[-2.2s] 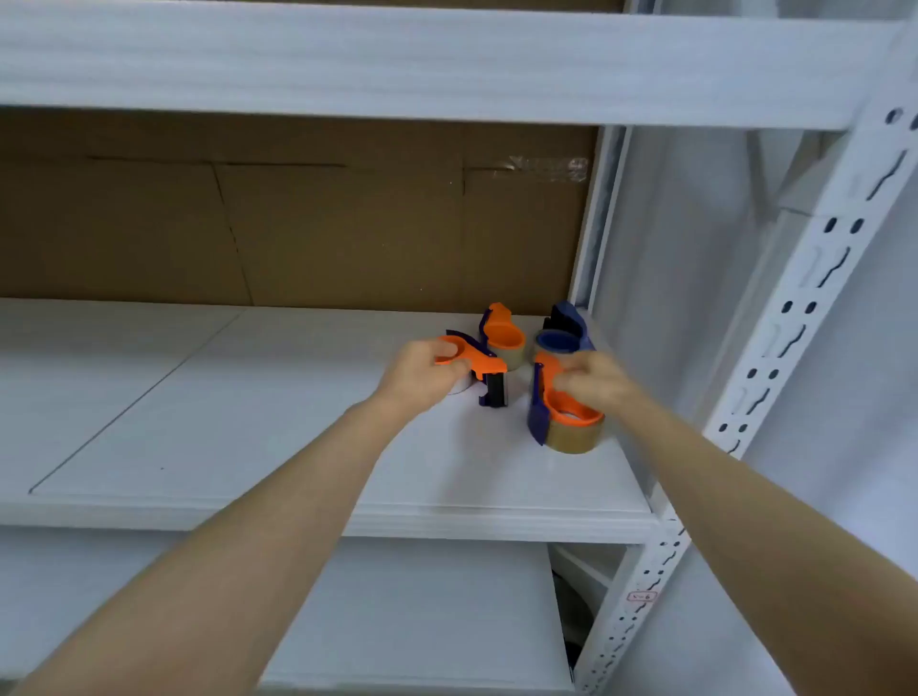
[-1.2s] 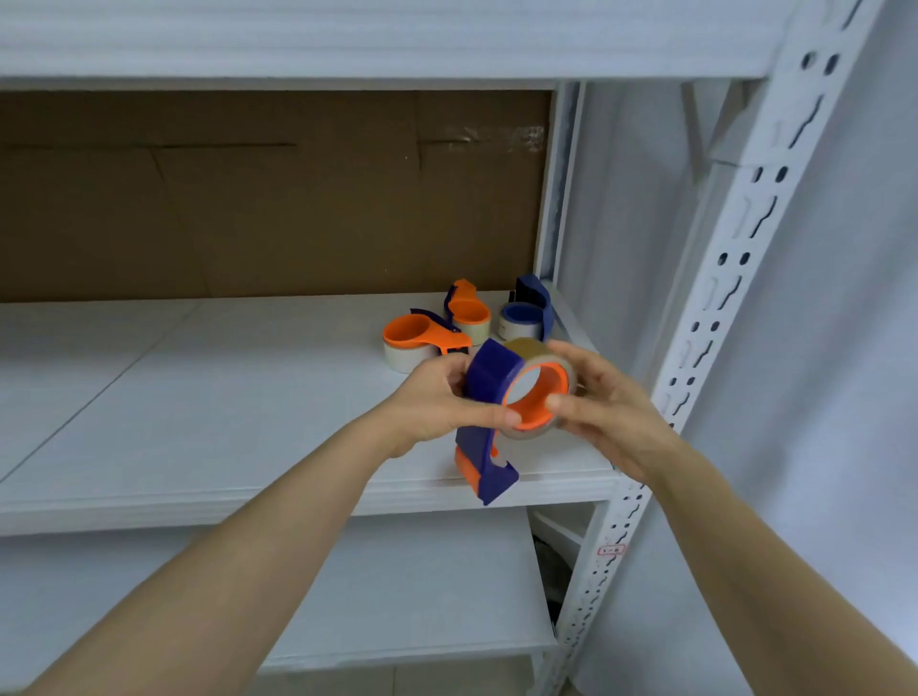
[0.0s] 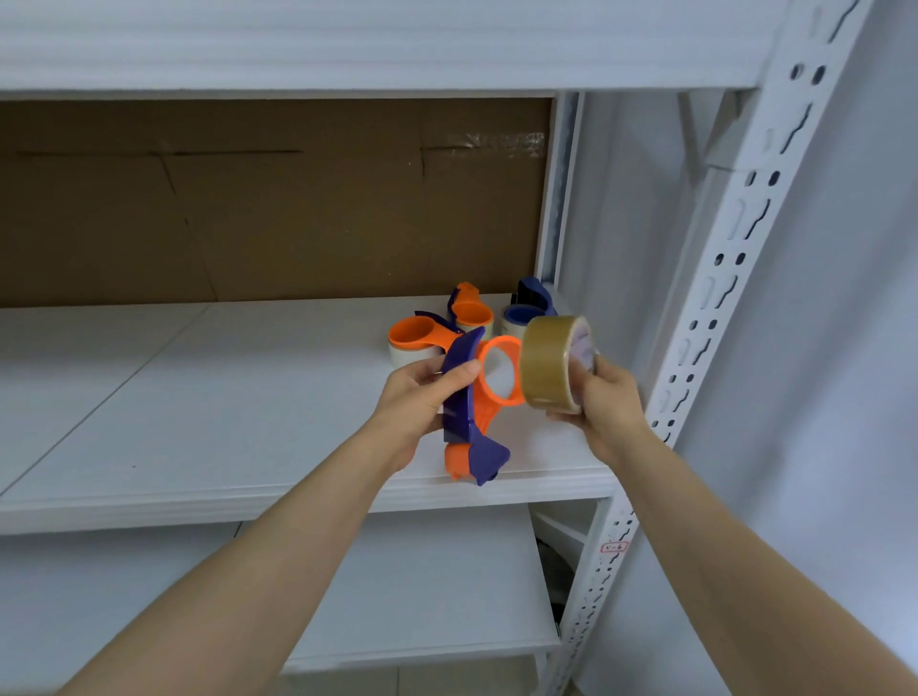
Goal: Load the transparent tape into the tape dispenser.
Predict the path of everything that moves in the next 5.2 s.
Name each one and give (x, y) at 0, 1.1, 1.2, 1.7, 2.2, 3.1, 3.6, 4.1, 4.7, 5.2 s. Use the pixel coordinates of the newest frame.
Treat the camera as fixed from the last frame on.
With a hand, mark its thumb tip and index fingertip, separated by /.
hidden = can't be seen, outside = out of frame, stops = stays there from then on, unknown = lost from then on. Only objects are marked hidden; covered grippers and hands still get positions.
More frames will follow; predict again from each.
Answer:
brown tape roll: (556, 363) (536, 372) (497, 372) outside outside outside outside hidden hidden hidden
yellow tape roll: hidden hidden hidden outside outside outside outside outside (471, 483) (575, 379)
left hand: (480, 366)/(476, 355) (461, 373)/(451, 358) (417, 355)/(433, 364) outside outside outside outside outside (395, 428)/(426, 406) (521, 433)/(533, 391)
right hand: (557, 352)/(552, 354) (554, 382)/(549, 387) (519, 370)/(515, 380) outside outside outside outside outside (484, 473)/(523, 453) (596, 371)/(602, 349)

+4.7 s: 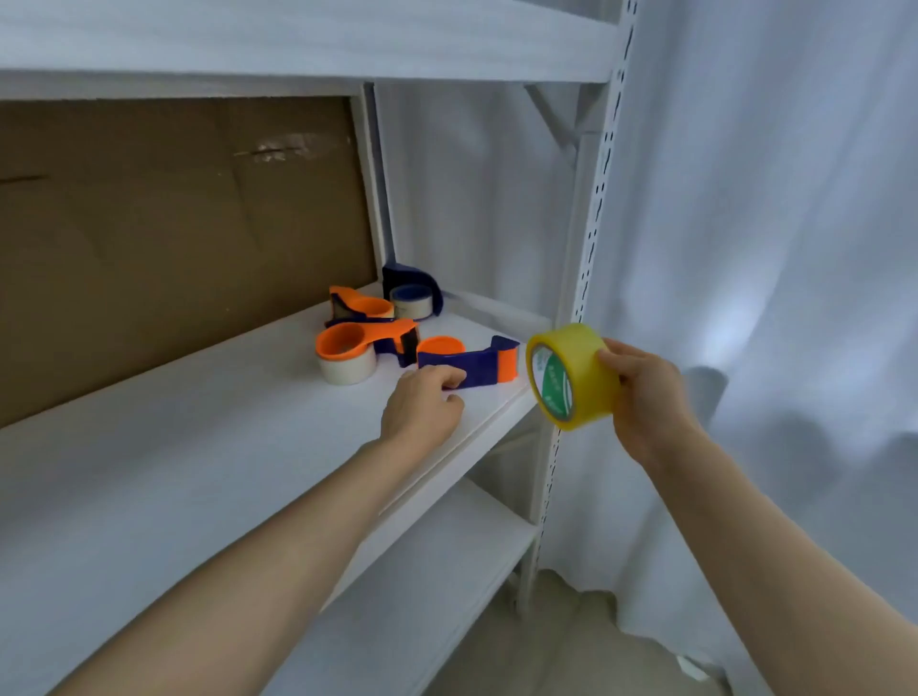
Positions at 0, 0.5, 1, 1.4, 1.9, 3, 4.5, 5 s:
orange and blue tape dispenser: (468, 362) (462, 354) (470, 371) (453, 384) (472, 377) (448, 365) (481, 362) (450, 358)
yellow tape roll: (571, 376) (536, 300) (494, 322) (497, 323) (506, 295) (514, 317) (475, 334) (453, 377)
left hand: (454, 396)/(461, 368) (513, 360)/(490, 333) (476, 353)/(464, 368) (446, 374)/(425, 354) (459, 335)/(445, 364) (481, 370)/(449, 344) (452, 328)/(450, 336) (424, 361)/(436, 388)
right hand: (594, 353)/(588, 338) (551, 287)/(543, 273) (505, 305)/(486, 301) (506, 301)/(488, 298) (506, 280)/(502, 262) (520, 287)/(516, 270) (490, 309)/(473, 296) (461, 350)/(457, 367)

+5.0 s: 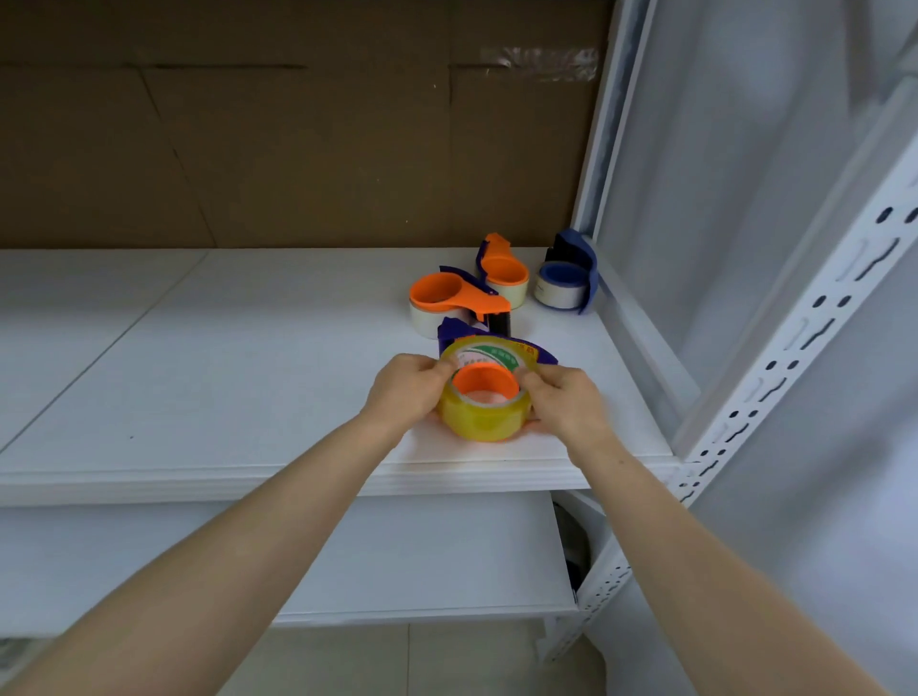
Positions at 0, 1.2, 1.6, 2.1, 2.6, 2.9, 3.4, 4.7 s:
orange and blue tape dispenser: (488, 366) (477, 315) (485, 318) (488, 321) (489, 325) (485, 328) (488, 321) (480, 311)
left hand: (454, 353)/(456, 389) (482, 380)/(499, 362) (472, 365)/(493, 375) (468, 364)/(483, 375) (464, 368)/(481, 382) (465, 367)/(481, 375) (467, 362)/(480, 369) (474, 367)/(495, 361)
right hand: (516, 365)/(509, 382) (508, 348)/(492, 344) (491, 414)/(495, 380) (480, 416)/(481, 400) (483, 406)/(481, 408) (470, 417)/(475, 402) (477, 360)/(474, 348) (478, 342)/(468, 337)

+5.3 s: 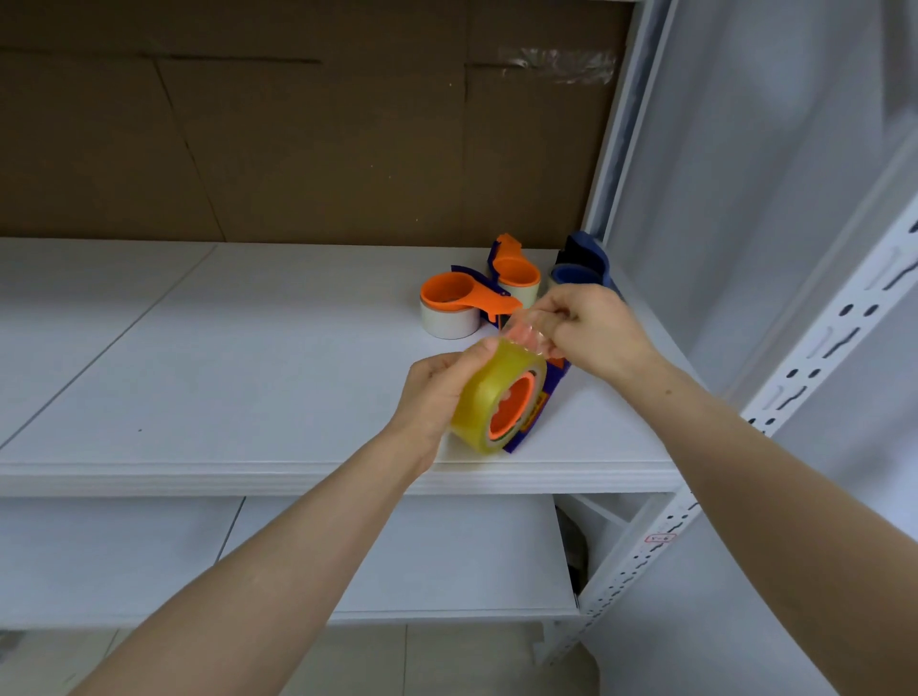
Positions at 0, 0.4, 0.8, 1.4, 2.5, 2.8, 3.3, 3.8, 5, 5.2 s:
orange and blue tape dispenser: (528, 387) (528, 372) (532, 365) (535, 367) (530, 363) (561, 374) (501, 352) (549, 364) (554, 378) (555, 376)
yellow tape roll: (498, 396) (492, 398) (493, 400) (497, 398) (496, 394) (525, 397) (466, 394) (512, 398) (513, 412) (514, 411)
left hand: (504, 342)/(503, 367) (501, 344)/(490, 373) (497, 337)/(488, 367) (497, 341)/(491, 363) (515, 346)/(481, 385) (536, 373)/(502, 404) (455, 340)/(455, 374) (505, 343)/(495, 381) (521, 365)/(500, 402) (516, 362)/(499, 400)
right hand: (539, 312)/(528, 323) (568, 300)/(562, 306) (562, 315)/(575, 323) (573, 327)/(581, 337) (552, 313)/(560, 318) (572, 234)/(586, 243) (583, 371)/(580, 371) (593, 458)/(607, 474) (552, 314)/(571, 321) (561, 317)/(571, 321)

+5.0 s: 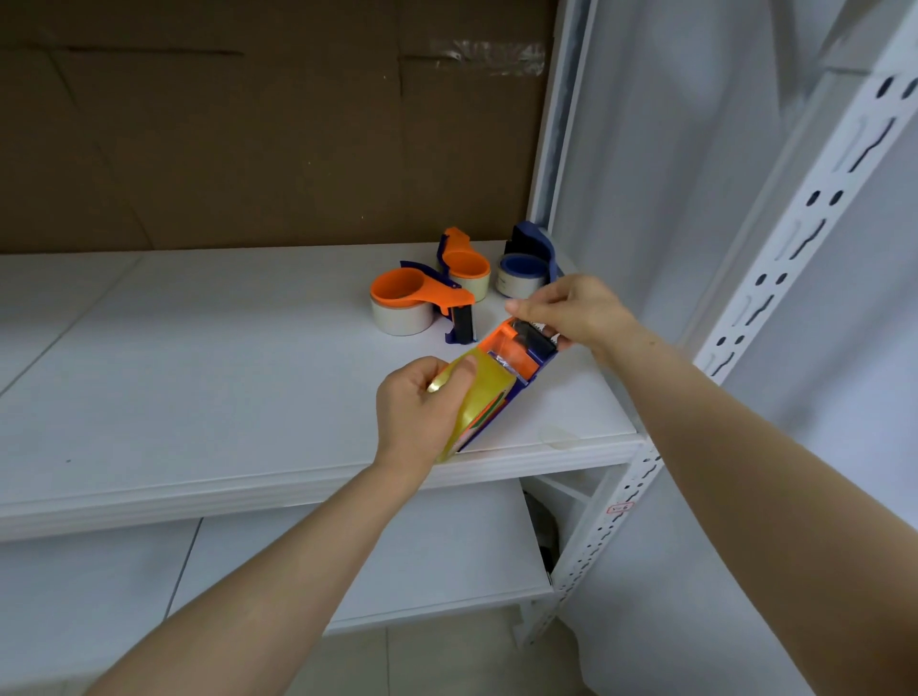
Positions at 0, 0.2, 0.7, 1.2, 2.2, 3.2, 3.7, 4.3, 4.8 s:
orange and blue tape dispenser: (508, 364) (509, 363) (503, 362) (505, 355) (472, 356) (464, 355) (469, 356) (451, 360) (450, 358)
yellow tape roll: (470, 402) (471, 400) (470, 396) (469, 391) (439, 400) (430, 390) (429, 392) (414, 402) (411, 404)
left hand: (474, 354)/(457, 393) (469, 352)/(456, 391) (476, 342)/(459, 383) (470, 350)/(466, 375) (438, 331)/(437, 373) (425, 341)/(429, 367) (417, 353)/(421, 375) (385, 344)/(400, 379) (378, 350)/(395, 382)
right hand: (501, 302)/(520, 308) (510, 304)/(520, 307) (501, 315)/(519, 297) (530, 303)/(531, 306) (502, 289)/(503, 288) (511, 284)/(512, 284) (527, 289)/(526, 286) (481, 344)/(480, 345) (500, 342)/(491, 343)

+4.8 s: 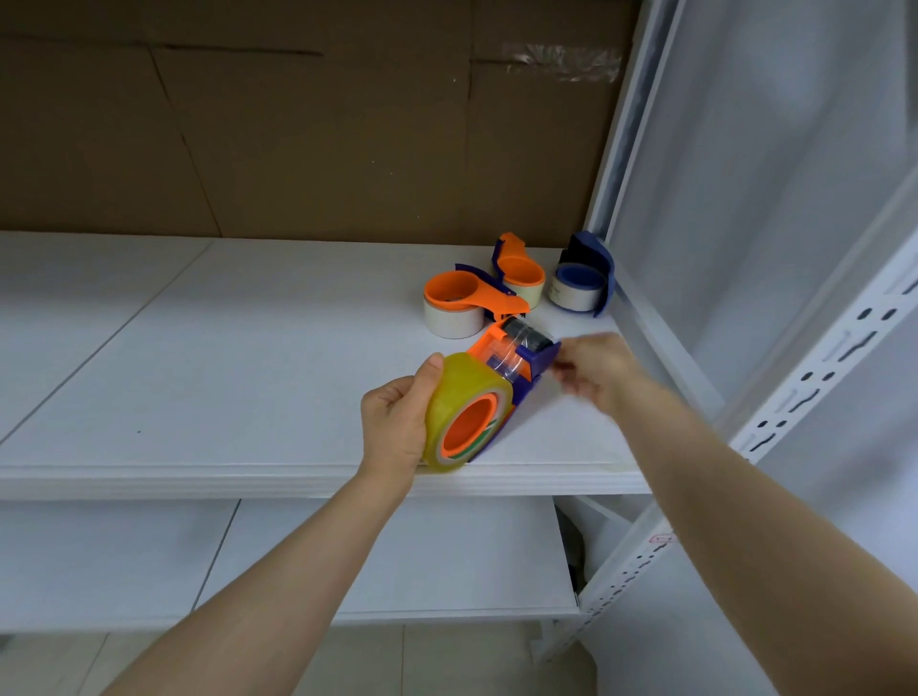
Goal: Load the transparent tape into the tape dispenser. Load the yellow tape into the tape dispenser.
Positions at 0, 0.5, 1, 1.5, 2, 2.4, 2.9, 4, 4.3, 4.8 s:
orange and blue tape dispenser: (508, 367) (510, 365) (511, 366) (513, 366) (519, 369) (510, 361) (597, 323) (596, 342) stops
yellow tape roll: (465, 410) (472, 407) (475, 407) (477, 406) (481, 408) (475, 400) (589, 351) (584, 360) stops
orange and blue tape dispenser with whitish roll: (466, 301) (466, 301) (466, 301) (466, 301) (466, 301) (466, 301) (466, 301) (460, 293) (439, 296) (430, 394)
left hand: (436, 353)/(450, 387) (444, 350)/(457, 386) (447, 347)/(461, 386) (450, 342)/(463, 380) (456, 344)/(465, 380) (431, 333)/(447, 371) (463, 330)/(461, 331) (451, 310)/(443, 318) (404, 291)/(443, 294) (437, 372)/(422, 396)
right hand: (555, 354)/(546, 354) (521, 315)/(518, 323) (524, 322)/(524, 332) (532, 321)/(526, 330) (529, 317)/(532, 326) (507, 347)/(502, 345) (614, 337)/(626, 318) (534, 300)/(540, 270) (468, 321)/(472, 311) (463, 376)/(473, 384)

